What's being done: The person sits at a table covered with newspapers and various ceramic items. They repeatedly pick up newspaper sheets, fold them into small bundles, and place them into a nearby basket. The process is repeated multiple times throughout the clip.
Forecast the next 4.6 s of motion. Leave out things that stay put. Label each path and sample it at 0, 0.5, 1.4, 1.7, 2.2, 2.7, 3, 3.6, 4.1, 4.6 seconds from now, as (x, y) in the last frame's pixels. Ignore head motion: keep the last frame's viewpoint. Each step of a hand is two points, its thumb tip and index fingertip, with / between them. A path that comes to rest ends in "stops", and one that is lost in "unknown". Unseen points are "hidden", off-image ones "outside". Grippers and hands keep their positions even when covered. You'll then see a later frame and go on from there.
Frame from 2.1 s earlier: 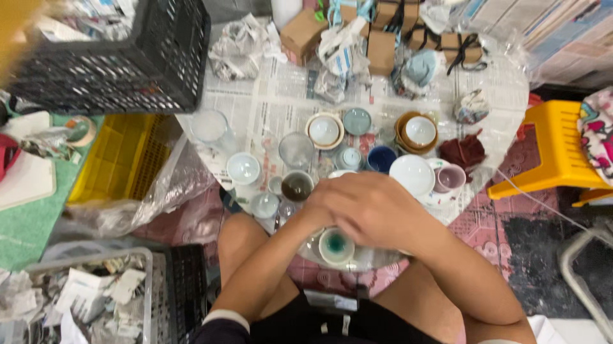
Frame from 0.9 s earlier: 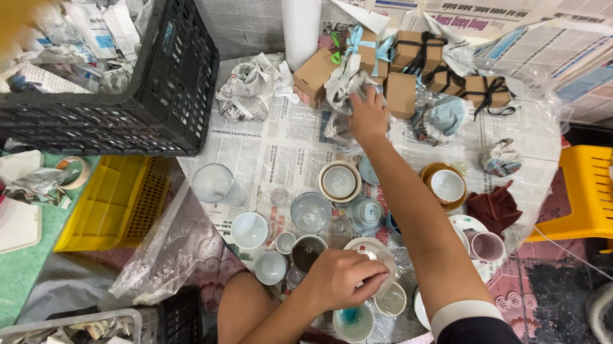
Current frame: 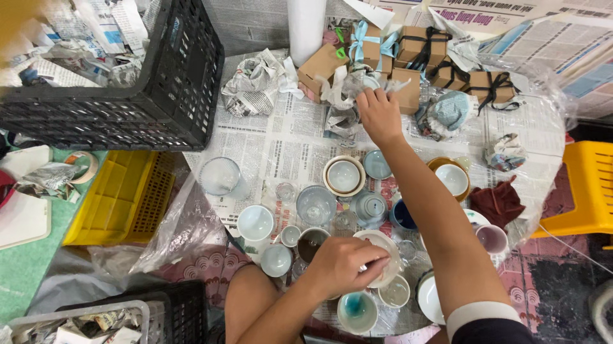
newspaper sheet with blue print: (356, 86) (369, 176) (381, 243) (324, 203) (328, 202) (298, 193) (297, 195) (307, 197) (397, 284) (391, 290)
shallow white bowl: hidden (403, 164) (413, 257) (473, 218) (447, 227) (394, 174) (389, 177) (376, 185) (361, 194) (361, 194)
left hand: (384, 263)/(383, 257) (351, 226)/(350, 213) (345, 249)/(353, 236) (292, 222)/(309, 217) (293, 219)/(310, 210) (266, 218)/(283, 205) (267, 216)/(288, 206) (288, 216)/(300, 205) (362, 297)/(388, 234) (348, 279)/(357, 209)
right hand: (363, 106)/(362, 101) (395, 203)/(395, 208) (433, 244)/(431, 240) (495, 229)/(493, 227) (475, 234)/(480, 219) (418, 175)/(421, 165) (361, 164)/(359, 154) (377, 145)/(374, 139) (400, 266)/(412, 232) (418, 287)/(450, 230)

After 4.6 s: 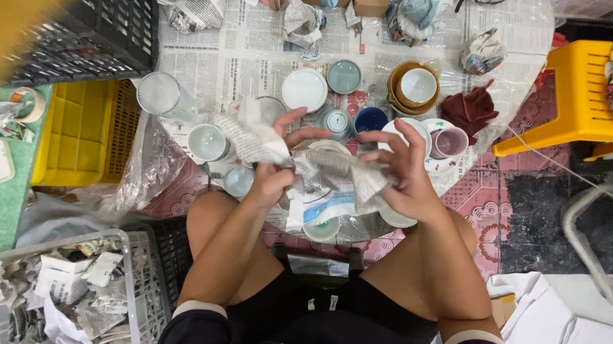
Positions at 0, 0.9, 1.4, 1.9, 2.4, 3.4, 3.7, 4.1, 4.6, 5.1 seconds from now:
newspaper sheet with blue print: (326, 177) (368, 190) (361, 181) (367, 159) (355, 175) (350, 157) (350, 158) (354, 167) (345, 189) (356, 194)
left hand: (296, 179)/(304, 110) (328, 169)/(326, 156) (309, 144)/(320, 153) (326, 166)/(322, 146) (313, 169)/(320, 160) (318, 178)/(324, 169) (257, 207)/(325, 180) (316, 171)/(320, 141) (332, 187)/(335, 174) (333, 191)/(333, 178)
right hand: (370, 185)/(397, 120) (386, 156)/(387, 143) (412, 141)/(406, 141) (390, 153)/(390, 141) (398, 161)/(396, 159) (386, 145)/(430, 108) (399, 150)/(442, 115) (391, 158)/(425, 124) (369, 187)/(380, 155) (379, 170)/(386, 151)

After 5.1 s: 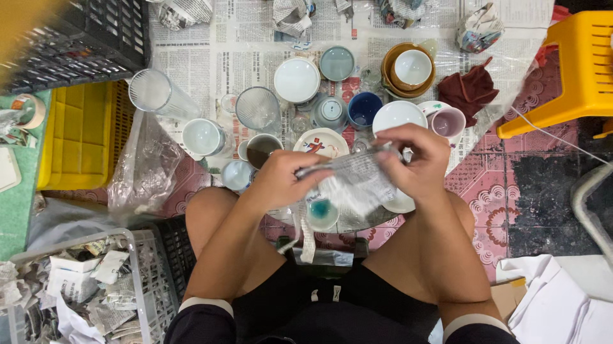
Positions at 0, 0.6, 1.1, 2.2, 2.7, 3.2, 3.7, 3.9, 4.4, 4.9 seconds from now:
newspaper sheet with blue print: (351, 179) (345, 134) (349, 126) (343, 171) (348, 183) (343, 132) (343, 124) (346, 120) (348, 158) (343, 176)
left hand: (329, 177)/(329, 164) (312, 136)/(305, 137) (320, 150)/(323, 137) (330, 163)/(326, 148) (335, 170)/(335, 166) (316, 140)/(314, 132) (314, 137)/(306, 126) (323, 150)/(303, 119) (344, 178)/(344, 144) (343, 179)/(335, 171)
right hand: (374, 153)/(381, 133) (370, 156)/(400, 90) (369, 139)/(375, 118) (355, 153)/(360, 129) (367, 146)/(363, 143) (347, 154)/(361, 114) (351, 147)/(347, 140) (355, 139)/(351, 129) (352, 171)/(348, 157) (351, 178)/(367, 150)

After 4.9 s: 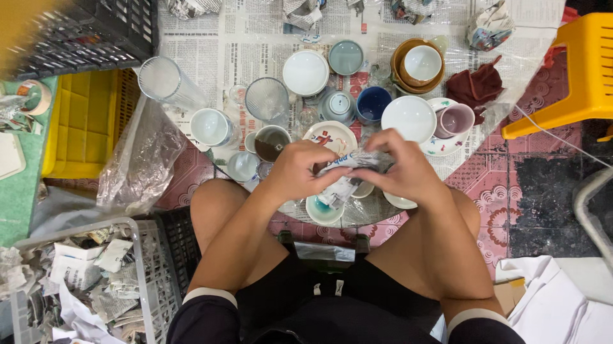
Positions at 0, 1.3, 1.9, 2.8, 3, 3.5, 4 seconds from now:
newspaper sheet with blue print: (347, 172) (343, 141) (338, 134) (337, 143) (331, 153) (336, 151) (340, 149)
left hand: (347, 175)/(339, 167) (338, 159)/(339, 144) (336, 155)/(335, 136) (330, 156)/(332, 138) (324, 157)/(333, 142) (321, 170)/(333, 135) (329, 146)/(328, 135)
right hand: (354, 174)/(371, 147) (370, 146)/(368, 133) (348, 157)/(352, 130) (357, 147)/(364, 134) (353, 158)/(349, 131) (353, 147)/(352, 128) (350, 162)/(344, 138)

